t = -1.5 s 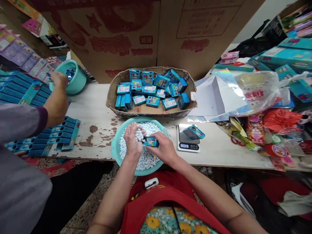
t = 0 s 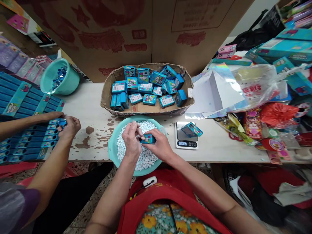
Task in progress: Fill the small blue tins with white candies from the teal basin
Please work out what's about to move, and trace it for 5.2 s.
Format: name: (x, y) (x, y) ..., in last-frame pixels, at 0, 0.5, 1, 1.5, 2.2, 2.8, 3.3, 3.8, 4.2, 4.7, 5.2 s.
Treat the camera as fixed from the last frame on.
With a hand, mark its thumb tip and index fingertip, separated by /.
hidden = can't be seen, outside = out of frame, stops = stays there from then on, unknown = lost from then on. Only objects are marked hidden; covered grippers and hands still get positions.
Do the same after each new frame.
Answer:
small blue tin: (147, 138) (166, 138) (153, 140) (147, 143) (147, 137) (147, 139) (150, 139) (162, 147) (194, 156) (179, 149) (183, 147)
small blue tin: (192, 130) (192, 130) (192, 130) (192, 130) (192, 130) (192, 130) (192, 130) (192, 130) (192, 130) (192, 130) (183, 125)
handful of white candies: (138, 136) (135, 138) (132, 140) (135, 139) (138, 134) (139, 135) (139, 134) (136, 139) (138, 136) (141, 132) (144, 130)
left hand: (134, 121)/(138, 126) (152, 135)/(150, 133) (131, 129)/(133, 133) (129, 125)/(132, 128) (134, 122)/(134, 125) (137, 121)/(136, 124) (139, 120)/(136, 124) (137, 129)/(137, 134) (149, 132)/(148, 131) (138, 122)/(139, 127) (140, 117)/(144, 126)
right hand: (143, 143)/(144, 134) (164, 145)/(167, 136) (151, 144)/(153, 137) (144, 146)/(145, 138) (145, 143)/(146, 135) (145, 142)/(146, 134) (147, 144)/(150, 135) (162, 155)/(165, 143) (194, 161)/(197, 154) (180, 152)/(186, 144) (183, 126)/(188, 121)

